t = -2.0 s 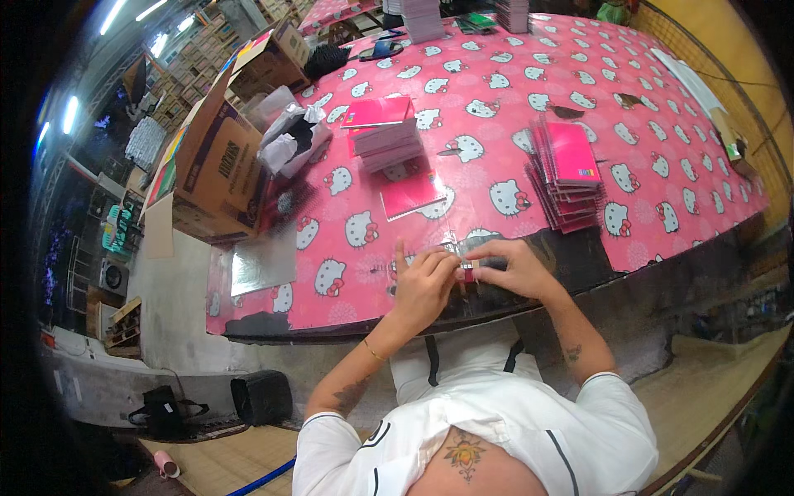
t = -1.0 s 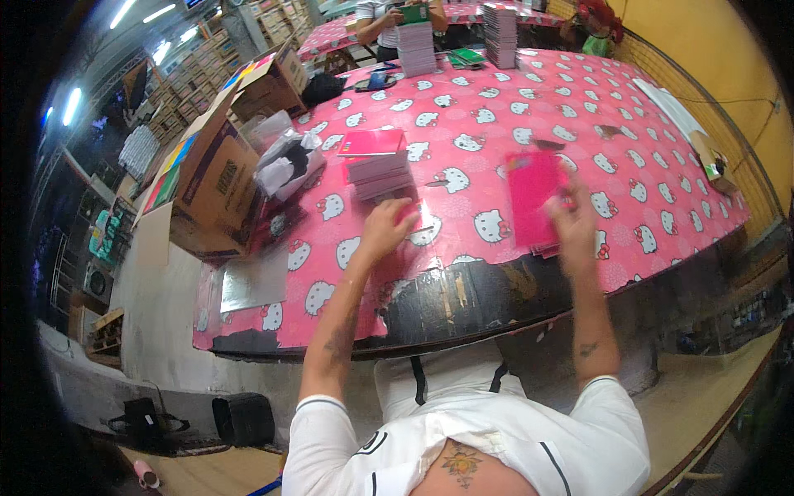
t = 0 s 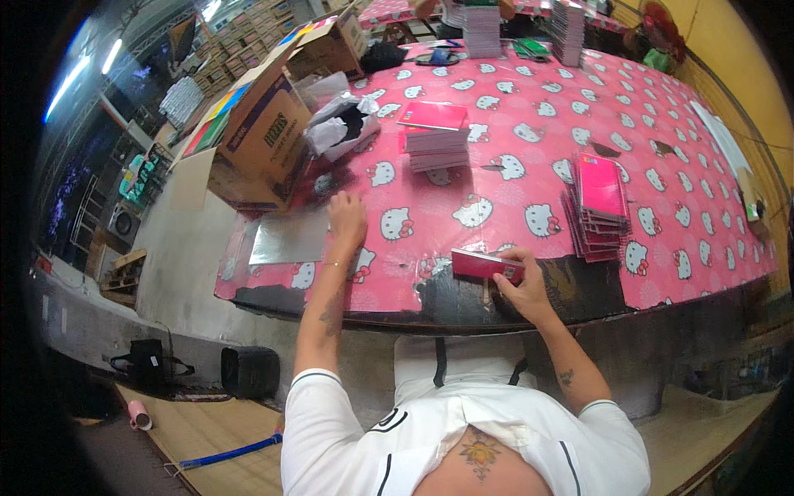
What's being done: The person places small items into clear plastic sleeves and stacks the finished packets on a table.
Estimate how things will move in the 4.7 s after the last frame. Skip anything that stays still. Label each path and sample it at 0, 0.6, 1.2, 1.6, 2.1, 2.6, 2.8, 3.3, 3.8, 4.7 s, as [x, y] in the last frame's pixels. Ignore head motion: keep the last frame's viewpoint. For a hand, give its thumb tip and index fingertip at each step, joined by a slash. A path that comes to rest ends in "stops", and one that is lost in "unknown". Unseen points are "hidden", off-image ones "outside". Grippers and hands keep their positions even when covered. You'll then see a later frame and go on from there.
pink spiral notebook: [485, 267] [481, 269] [479, 275] [481, 275] [477, 279] [482, 271] [475, 277] [485, 270] [475, 287] [468, 277]
black spiral coil: hidden hidden [434, 268] [438, 266] [440, 268] [419, 252] hidden hidden hidden [469, 270]
left hand: [365, 206]/[357, 196] [412, 236]/[417, 238] [438, 277]/[438, 261] [438, 269]/[437, 256] [450, 274]/[448, 259] [471, 294]/[457, 254] [470, 268]/[443, 222] [471, 265]/[456, 229] [479, 294]/[453, 248] [493, 326]/[481, 280]
right hand: [498, 276]/[506, 255] [491, 275]/[488, 264] [493, 276]/[488, 267] [493, 277]/[488, 269] [493, 281]/[487, 273] [492, 274]/[492, 261] [480, 285]/[479, 270] [493, 282]/[491, 268] [480, 291]/[477, 273] [486, 286]/[480, 269]

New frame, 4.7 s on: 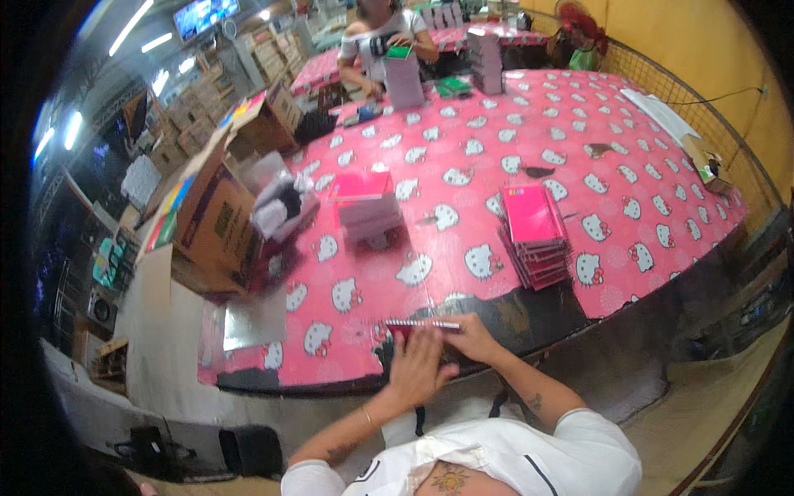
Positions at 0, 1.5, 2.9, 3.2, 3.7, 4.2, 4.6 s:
pink spiral notebook: [422, 330] [470, 287] [529, 249] [532, 260] [517, 309] hidden hidden
thick stack of pink spiral notebooks: [535, 237] [535, 237] [530, 266] [533, 267] [527, 295] [488, 325] [473, 327]
left hand: [455, 371]/[433, 331] [448, 291]/[456, 280] [508, 215]/[530, 232] [528, 239]/[526, 232] [512, 307]/[519, 254] [462, 355]/[489, 281] [426, 293]/[468, 279]
right hand: [439, 335]/[430, 320] [487, 286]/[493, 265] [548, 237]/[542, 230] [543, 237]/[541, 229] [523, 303]/[578, 254] [467, 358]/[533, 313] [451, 363]/[510, 323]

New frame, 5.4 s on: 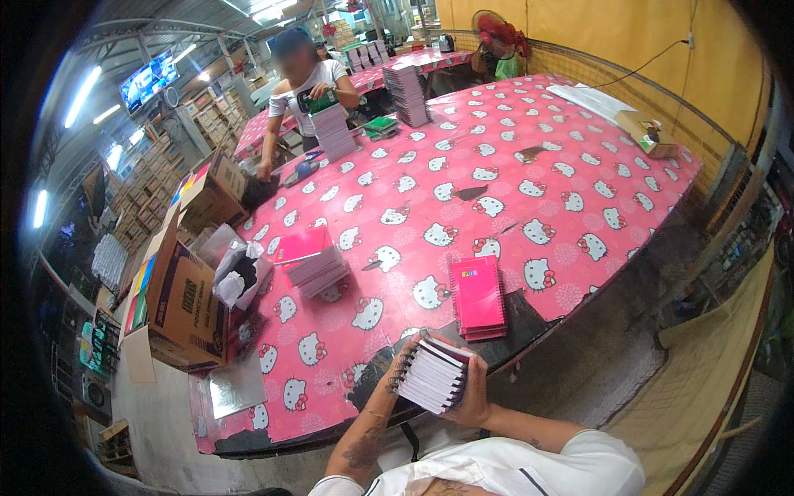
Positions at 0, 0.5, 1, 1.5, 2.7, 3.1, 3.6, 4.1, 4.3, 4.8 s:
thick stack of pink spiral notebooks: [432, 376] [421, 370] [395, 320] [391, 316] [373, 329] stops
small stack of pink spiral notebooks: [478, 296] [478, 296] [478, 296] [478, 296] [481, 291] [495, 304] [522, 326] [516, 318] [451, 307] [393, 301]
left hand: [413, 334]/[449, 338] [399, 334]/[428, 332] [383, 314]/[391, 311] [385, 312]/[386, 310] [489, 297]/[448, 277] [490, 309]/[476, 280] [510, 340]/[514, 295] [501, 325]/[490, 291] [446, 307]/[424, 282] [385, 298]/[365, 299]
right hand: [427, 405]/[474, 358] [422, 397]/[461, 342] [396, 298]/[395, 306] [400, 293]/[399, 288] [498, 275]/[508, 267] [501, 310]/[514, 280] [516, 340]/[547, 310] [512, 320]/[525, 293] [462, 288]/[456, 281] [401, 285]/[406, 289]

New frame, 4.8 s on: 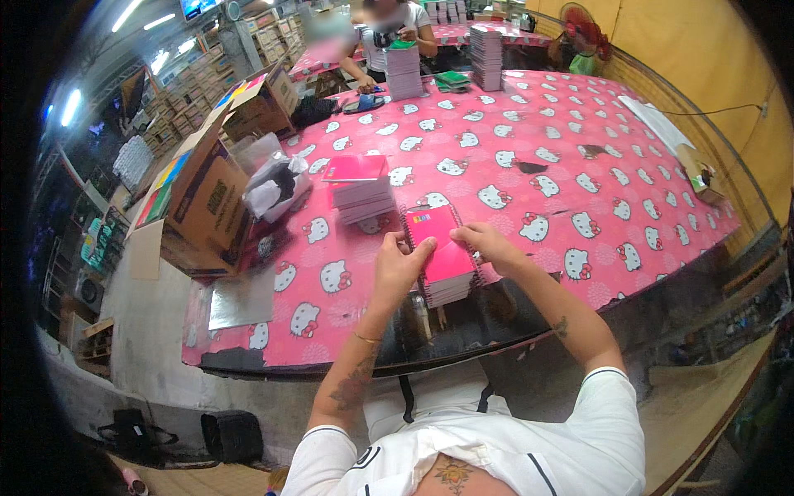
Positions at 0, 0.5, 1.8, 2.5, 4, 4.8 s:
thick stack of pink spiral notebooks: [445, 283] [455, 264] [512, 228] stops
small stack of pink spiral notebooks: [439, 247] [448, 246] [516, 210] stops
pink notebook: [356, 169] [356, 169] [361, 168] [345, 182] [384, 250] [398, 248]
left hand: [432, 242]/[408, 238] [430, 240]/[440, 240] [338, 176]/[329, 177] [322, 182]/[319, 184] [378, 257]/[386, 227] [361, 211]/[353, 190]
right hand: [452, 234]/[451, 239] [466, 221]/[442, 235] [375, 194]/[392, 167] [372, 204]/[375, 181] [392, 260]/[384, 221] [407, 244]/[415, 234]

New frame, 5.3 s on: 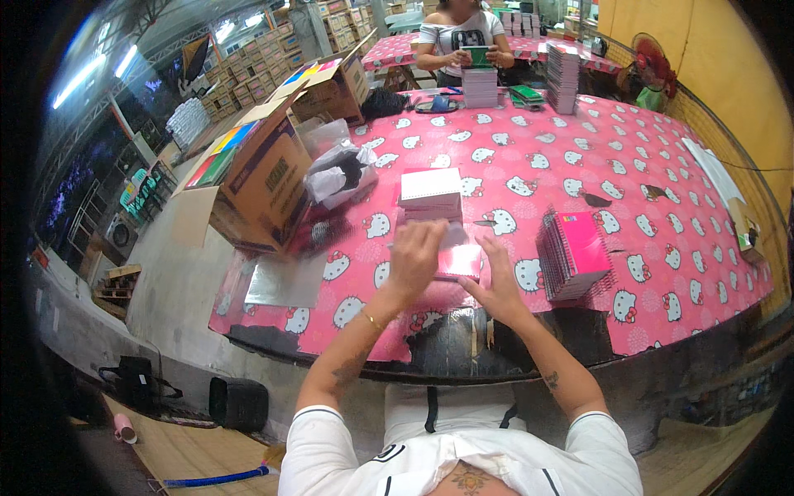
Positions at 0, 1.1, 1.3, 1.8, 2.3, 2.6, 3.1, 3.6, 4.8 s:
pink spiral notebook: [434, 246] [458, 308] [462, 312] [454, 318] [455, 317] [457, 319] [456, 328] [453, 327] [445, 333]
black spiral coil: hidden hidden hidden [333, 254] [409, 311] [413, 311] [429, 319] [403, 310] [410, 322]
left hand: [432, 232]/[442, 215] [441, 313]/[440, 287] [362, 244]/[355, 227] [362, 264]/[361, 248] [414, 317]/[414, 306] [418, 316]/[416, 303] [432, 326]/[430, 315] [450, 334]/[425, 294] [466, 368]/[443, 326]
right hand: [465, 275]/[482, 235] [469, 316]/[475, 298] [472, 318]/[476, 305] [468, 326]/[459, 312] [468, 324]/[460, 310] [470, 325]/[460, 312] [473, 336]/[461, 321] [464, 326]/[458, 308] [454, 340]/[445, 323]

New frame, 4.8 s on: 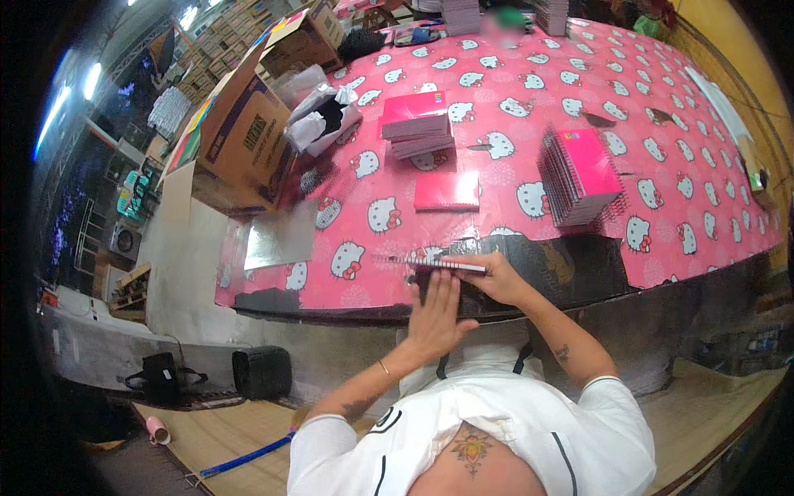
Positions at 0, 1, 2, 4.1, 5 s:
pink spiral notebook: [447, 270] [465, 265] [583, 119] [593, 159] [593, 159]
pink notebook: [414, 108] [414, 108] [414, 108] [472, 247] [470, 249]
black spiral coil: [409, 260] [465, 263] hidden hidden hidden
left hand: [474, 306]/[445, 262] [467, 267]/[465, 254] [560, 168]/[570, 156] [421, 243]/[421, 236] [429, 246]/[431, 241]
right hand: [459, 277]/[447, 258] [465, 274]/[461, 254] [607, 200]/[633, 155] [479, 253]/[474, 239] [476, 260]/[468, 245]

